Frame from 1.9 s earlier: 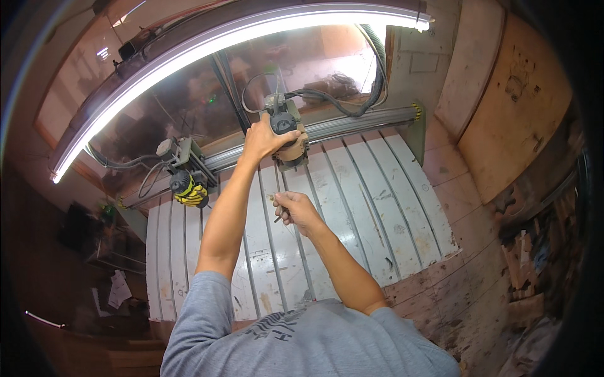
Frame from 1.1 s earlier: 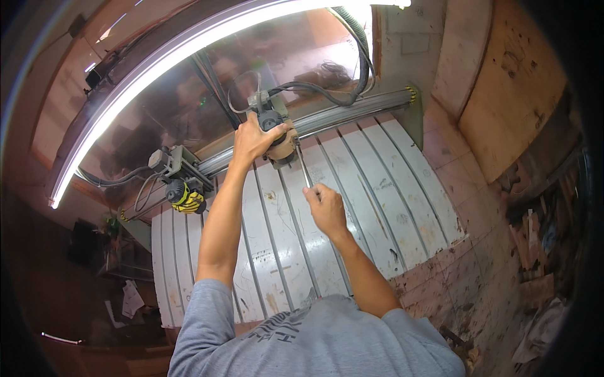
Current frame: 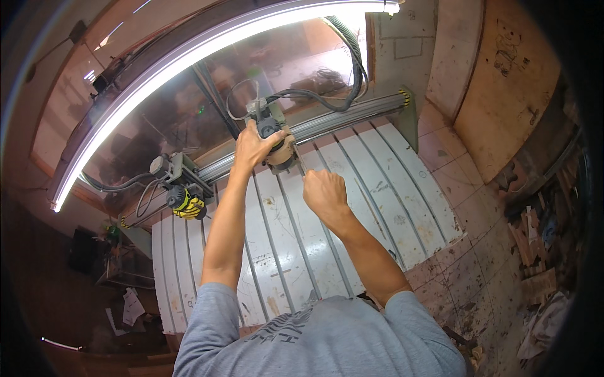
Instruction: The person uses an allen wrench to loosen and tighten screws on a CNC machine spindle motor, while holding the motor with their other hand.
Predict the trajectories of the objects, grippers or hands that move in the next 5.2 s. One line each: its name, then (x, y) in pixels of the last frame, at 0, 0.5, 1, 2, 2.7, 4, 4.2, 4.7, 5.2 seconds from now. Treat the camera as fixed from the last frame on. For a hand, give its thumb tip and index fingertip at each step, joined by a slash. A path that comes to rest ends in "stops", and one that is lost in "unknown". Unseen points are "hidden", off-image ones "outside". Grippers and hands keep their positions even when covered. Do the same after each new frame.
long metal allen wrench: (302, 168) (302, 166) (303, 172) (307, 172) (301, 182) (338, 179) (333, 157) (295, 157) (304, 164)
left hand: (284, 133)/(259, 131) (283, 132)/(257, 132) (283, 133)/(259, 131) (286, 132)/(260, 132) (284, 177)/(296, 185) (281, 136)/(252, 132) (289, 133)/(258, 128) (246, 145)/(245, 151) (279, 171)/(287, 172)
right hand: (306, 181)/(313, 183) (310, 175)/(313, 179) (309, 172)/(312, 177) (312, 175)/(311, 187) (305, 191)/(307, 200) (327, 192)/(330, 195) (319, 168)/(322, 170) (281, 167)/(282, 170) (288, 171)/(289, 171)

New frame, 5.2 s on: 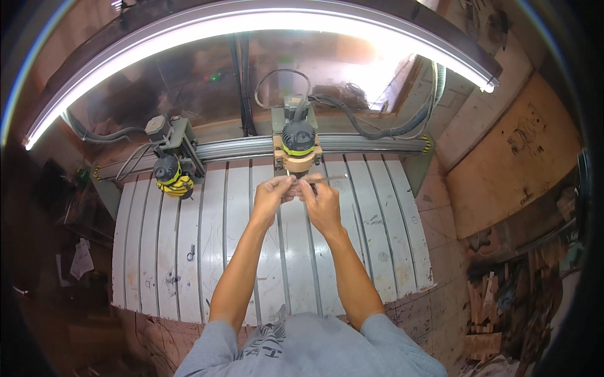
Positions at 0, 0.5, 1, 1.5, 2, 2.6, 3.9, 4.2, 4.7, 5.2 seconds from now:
long metal allen wrench: (319, 179) (345, 180) (309, 175) (280, 161) (315, 176) (258, 182) (341, 150) (333, 139) (314, 169) (304, 173)
left hand: (289, 177)/(294, 180) (310, 175)/(321, 179) (280, 176)/(290, 180) (279, 171)/(286, 175) (279, 168)/(289, 175) (269, 176)/(274, 178) (312, 163)/(321, 169) (312, 159)/(320, 164) (323, 171)/(319, 169) (319, 174)/(314, 173)
right hand: (303, 183)/(303, 183) (327, 179)/(328, 178) (304, 174)/(304, 174) (270, 166)/(278, 157) (328, 168)/(328, 171) (285, 213)/(284, 219) (332, 152)/(333, 154) (325, 146)/(330, 150) (330, 178)/(319, 186) (273, 197)/(275, 188)

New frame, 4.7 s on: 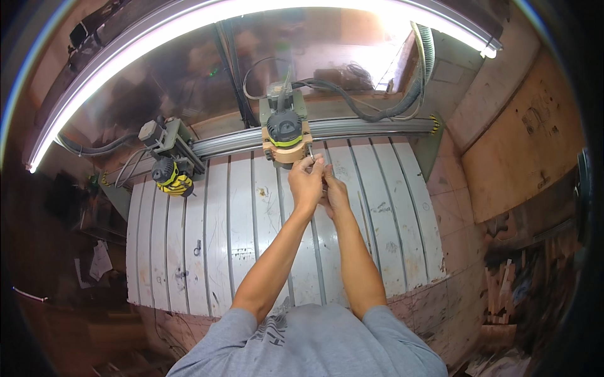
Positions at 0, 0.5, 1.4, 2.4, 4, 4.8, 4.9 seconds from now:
long metal allen wrench: (311, 158) (302, 163) (283, 171) (249, 170) (272, 162) (246, 179) (240, 175)
left hand: (321, 160)/(318, 157) (314, 164)/(309, 163) (260, 178)/(269, 179) (225, 172)/(233, 171) (277, 163)/(269, 169) (248, 167)/(254, 171) (244, 164)/(249, 170)
right hand: (331, 166)/(320, 175) (272, 189)/(274, 179) (308, 150)/(303, 162) (275, 152)/(269, 168) (238, 206)/(241, 195) (281, 228)/(280, 220) (291, 234)/(289, 227)

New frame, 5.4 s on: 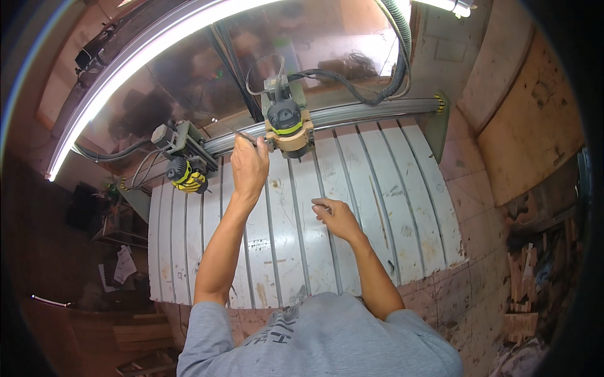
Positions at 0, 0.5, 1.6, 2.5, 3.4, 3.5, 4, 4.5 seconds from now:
long metal allen wrench: (248, 139) (317, 148) (326, 126) (283, 167) (299, 169) (296, 161) (350, 135) (344, 147)
left hand: (262, 138)/(250, 139) (311, 169)/(305, 169) (313, 145)/(323, 146) (297, 151)/(308, 153) (281, 199)/(297, 209) (268, 200)/(285, 208) (273, 197)/(288, 202) (323, 145)/(330, 150)
right hand: (316, 209)/(315, 203) (321, 179)/(322, 166) (316, 123)/(325, 124) (300, 173)/(294, 180) (293, 199)/(292, 177) (284, 193)/(276, 172) (361, 147)/(361, 119) (352, 147)/(363, 141)

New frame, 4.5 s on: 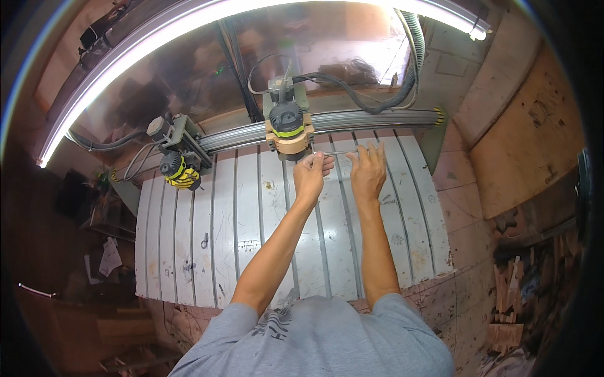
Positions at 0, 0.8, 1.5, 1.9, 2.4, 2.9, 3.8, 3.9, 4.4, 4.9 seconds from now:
long metal allen wrench: (342, 154) (319, 182) (302, 203) (307, 203) (309, 207) (310, 206) (321, 217) stops
left hand: (321, 151)/(327, 156) (315, 156)/(310, 163) (305, 125)/(268, 111) (303, 125)/(269, 110) (303, 126)/(269, 111) (302, 126)/(268, 112) (309, 125)/(274, 110) stops
right hand: (350, 154)/(361, 149) (289, 183)/(293, 182) (296, 217)/(295, 224) (303, 215)/(303, 220) (305, 218)/(305, 222) (306, 218)/(306, 221) (316, 223)/(315, 230) stops

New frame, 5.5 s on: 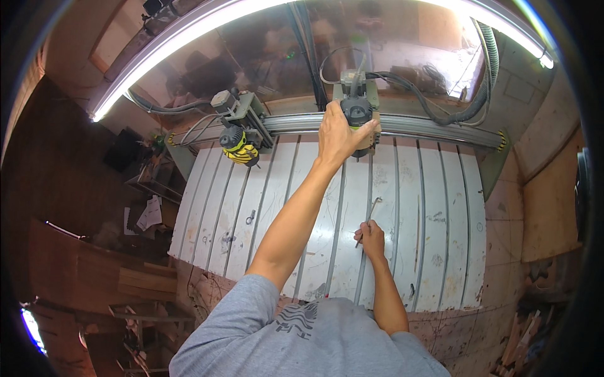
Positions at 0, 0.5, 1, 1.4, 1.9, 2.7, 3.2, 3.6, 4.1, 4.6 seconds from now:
long metal allen wrench: (368, 220) (368, 219) (368, 219) (369, 219) (370, 219) (396, 163) (399, 153) (400, 156) (391, 163) (392, 162)
right hand: (363, 223)/(361, 230) (363, 224)/(362, 230) (364, 224)/(361, 230) (364, 224)/(362, 230) (364, 224)/(362, 229) (413, 170)/(411, 171) (423, 158)/(419, 156) (420, 161)/(417, 159) (399, 170)/(399, 169) (402, 170)/(404, 170)

